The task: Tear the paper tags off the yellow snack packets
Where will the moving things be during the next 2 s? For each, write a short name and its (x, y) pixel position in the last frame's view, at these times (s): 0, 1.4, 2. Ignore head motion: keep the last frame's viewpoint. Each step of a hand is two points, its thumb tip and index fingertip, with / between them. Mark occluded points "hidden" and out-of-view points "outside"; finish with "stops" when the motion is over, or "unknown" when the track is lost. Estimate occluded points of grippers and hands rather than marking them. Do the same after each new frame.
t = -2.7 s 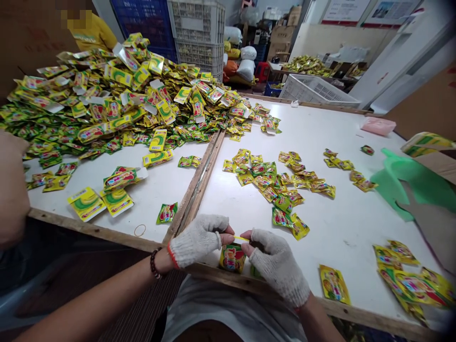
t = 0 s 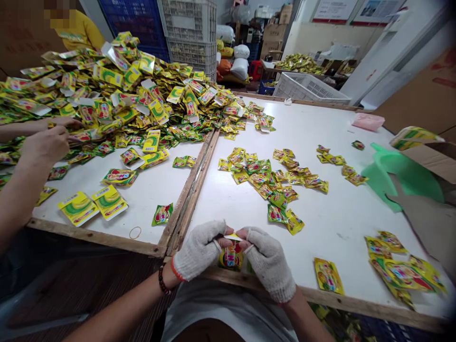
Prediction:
yellow snack packet with white flap: (119, 177) hidden (236, 245)
left hand: (229, 238)/(232, 232) (142, 173)/(141, 171) (231, 235)/(224, 221)
right hand: (243, 239)/(236, 236) (280, 250)/(256, 251) (238, 242)/(240, 226)

